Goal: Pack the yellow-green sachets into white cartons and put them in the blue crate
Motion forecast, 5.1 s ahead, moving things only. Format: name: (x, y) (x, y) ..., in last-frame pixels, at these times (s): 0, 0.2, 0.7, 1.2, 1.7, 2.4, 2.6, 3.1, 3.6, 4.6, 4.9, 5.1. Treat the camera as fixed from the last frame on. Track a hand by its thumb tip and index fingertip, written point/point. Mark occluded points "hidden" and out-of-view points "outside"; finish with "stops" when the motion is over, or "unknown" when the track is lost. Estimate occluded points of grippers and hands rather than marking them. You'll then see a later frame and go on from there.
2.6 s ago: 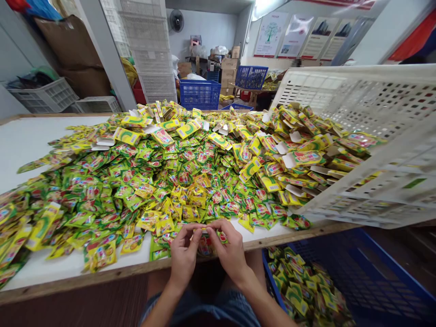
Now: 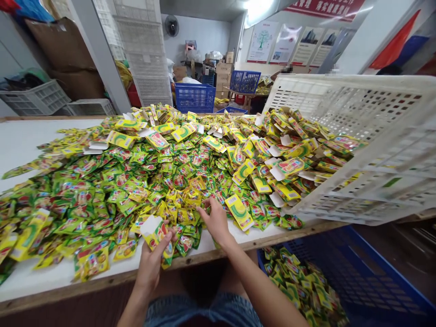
small yellow-green carton: (156, 234) (157, 237) (173, 236) (173, 239) (185, 240) (197, 249) (202, 253) (203, 256) (200, 256) (209, 232) stops
yellow sachet: (204, 207) (200, 203) (221, 229) (220, 235) (221, 237) (214, 218) (209, 225) (208, 227) (205, 229) (208, 225) hidden hidden
left hand: (172, 233)/(166, 222) (171, 235)/(166, 222) (186, 236)/(183, 226) (186, 239)/(184, 230) (196, 242)/(196, 238) (212, 248)/(211, 246) (217, 251)/(213, 252) (220, 251)/(216, 251) (216, 252)/(215, 254) (218, 235)/(216, 223) (211, 231)/(200, 217) (208, 231)/(197, 221)
right hand: (199, 208)/(202, 208) (199, 202)/(204, 204) (226, 229)/(221, 217) (227, 232)/(221, 222) (222, 241)/(220, 229) (212, 223)/(210, 213) (212, 227)/(207, 218) (215, 227)/(209, 222) (210, 230)/(207, 226) (216, 227)/(212, 227) (217, 232)/(214, 225) (219, 232)/(217, 226)

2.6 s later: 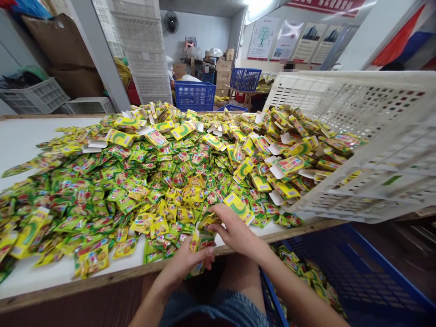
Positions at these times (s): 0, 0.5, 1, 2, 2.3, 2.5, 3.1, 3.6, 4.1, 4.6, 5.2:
small yellow-green carton: (201, 250) (202, 253) (199, 253) (208, 229) (206, 229) (205, 231) (206, 234) (206, 234) (213, 236) hidden hidden
small yellow-green carton: (238, 208) (238, 208) (238, 208) (238, 208) (238, 208) (238, 208) (238, 208) (238, 208) (238, 208) (238, 208) (196, 237)
left hand: (216, 248)/(212, 250) (218, 248)/(215, 248) (215, 249)/(214, 251) (217, 232)/(215, 220) (210, 228)/(199, 215) (207, 229)/(197, 218) (203, 232)/(204, 224) (206, 227)/(208, 225) (200, 236)/(200, 222) (203, 242)/(206, 237) (201, 241)/(205, 224)
right hand: (211, 225)/(206, 216) (214, 225)/(208, 220) (209, 227)/(206, 223) (215, 224)/(211, 225) (216, 229)/(213, 223) (218, 229)/(216, 224) (213, 228)/(209, 221) (211, 225)/(209, 224) (229, 234)/(222, 231) (244, 219)/(249, 205) (222, 224)/(220, 220)

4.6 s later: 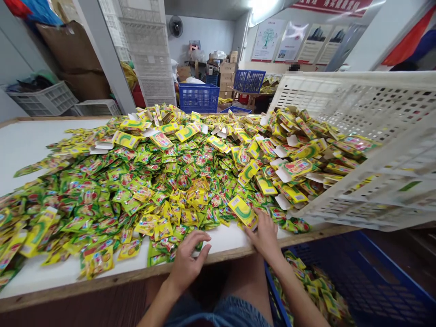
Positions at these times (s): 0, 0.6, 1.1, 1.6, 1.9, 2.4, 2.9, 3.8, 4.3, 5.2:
small yellow-green carton: (243, 212) (201, 242) (201, 246) (207, 242) (207, 243) (209, 245) (210, 249) (210, 263) (211, 264) (212, 249)
yellow sachet: hidden hidden hidden (225, 223) (226, 220) (225, 221) (225, 223) (217, 232) (213, 230) hidden
left hand: (207, 246)/(210, 242) (205, 246)/(209, 228) (207, 249)/(211, 232) (219, 240)/(219, 224) (218, 233)/(215, 225) (217, 235)/(213, 227) (219, 239)/(217, 229) (228, 250)/(220, 243) (227, 245)/(222, 246) (228, 249)/(223, 232)
right hand: (249, 223)/(255, 209) (227, 228)/(224, 224) (227, 212)/(225, 213) (230, 219)/(232, 222) (223, 217)/(224, 213) (231, 215)/(230, 218) (226, 217)/(227, 217) (222, 221)/(215, 224) (216, 236)/(213, 224) (216, 239)/(208, 225)

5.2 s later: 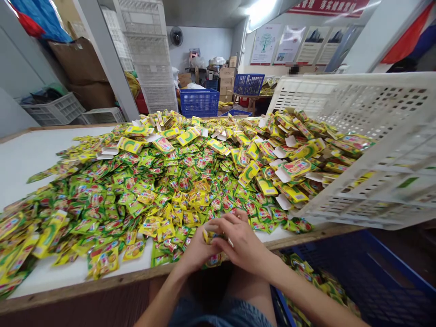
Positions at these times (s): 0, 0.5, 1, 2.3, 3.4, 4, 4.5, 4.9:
small yellow-green carton: (249, 173) (249, 173) (249, 173) (249, 173) (249, 170) (220, 239) (207, 248) (208, 252)
left hand: (228, 246)/(224, 231) (220, 245)/(215, 226) (207, 238)/(210, 235) (207, 245)/(211, 242) unknown
right hand: (216, 237)/(208, 223) (224, 238)/(222, 229) (221, 236)/(216, 235) (220, 244)/(212, 241) (240, 176)/(249, 165) (228, 234)/(223, 229) (257, 223)/(253, 219) (255, 225)/(249, 221)

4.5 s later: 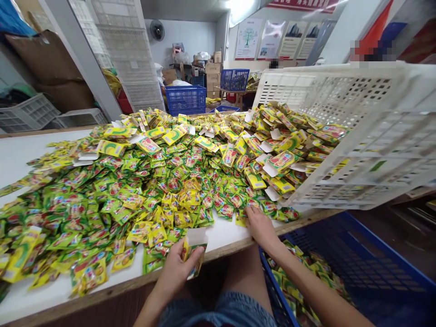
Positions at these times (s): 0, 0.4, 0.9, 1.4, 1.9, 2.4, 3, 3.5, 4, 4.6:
small yellow-green carton: (194, 251) (196, 255) (205, 249) (196, 250) (192, 248) (194, 250) (195, 250) (196, 251) (195, 254) (197, 256)
yellow sachet: (242, 220) (241, 215) (223, 223) (224, 221) (216, 235) (222, 232) (223, 223) (217, 230) (202, 232) (201, 234)
left hand: (203, 245)/(204, 238) (204, 249)/(204, 240) (211, 240)/(211, 233) (204, 236)/(203, 230) (203, 235)/(200, 230) (204, 242)/(204, 234) (204, 244)/(205, 236) (207, 242)/(205, 237) (213, 245)/(209, 242) (213, 245)/(208, 239)
right hand: (248, 217)/(244, 213) (246, 219)/(240, 216) (221, 230)/(221, 220) (225, 221)/(227, 212) (217, 232)/(216, 232) (222, 230)/(220, 229) (225, 223)/(221, 217) (215, 236)/(212, 226) (210, 229)/(203, 226) (211, 233)/(208, 235)

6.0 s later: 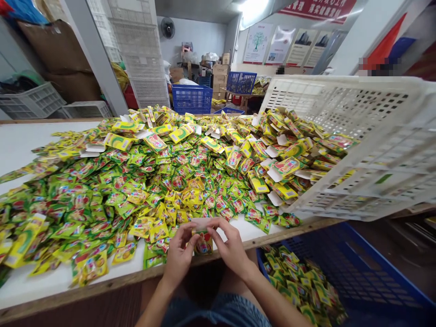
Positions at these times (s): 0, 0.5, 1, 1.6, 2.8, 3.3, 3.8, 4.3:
left hand: (199, 235)/(196, 226) (200, 236)/(201, 232) (202, 235)/(203, 230) (199, 238)/(202, 236) (203, 244)/(199, 229) (205, 245)/(198, 223) (204, 246)/(198, 225) (207, 244)/(195, 218)
right hand: (212, 229)/(207, 225) (209, 236)/(209, 232) (210, 232)/(209, 229) (212, 236)/(210, 236) (213, 238)/(209, 226) (214, 239)/(211, 226) stops

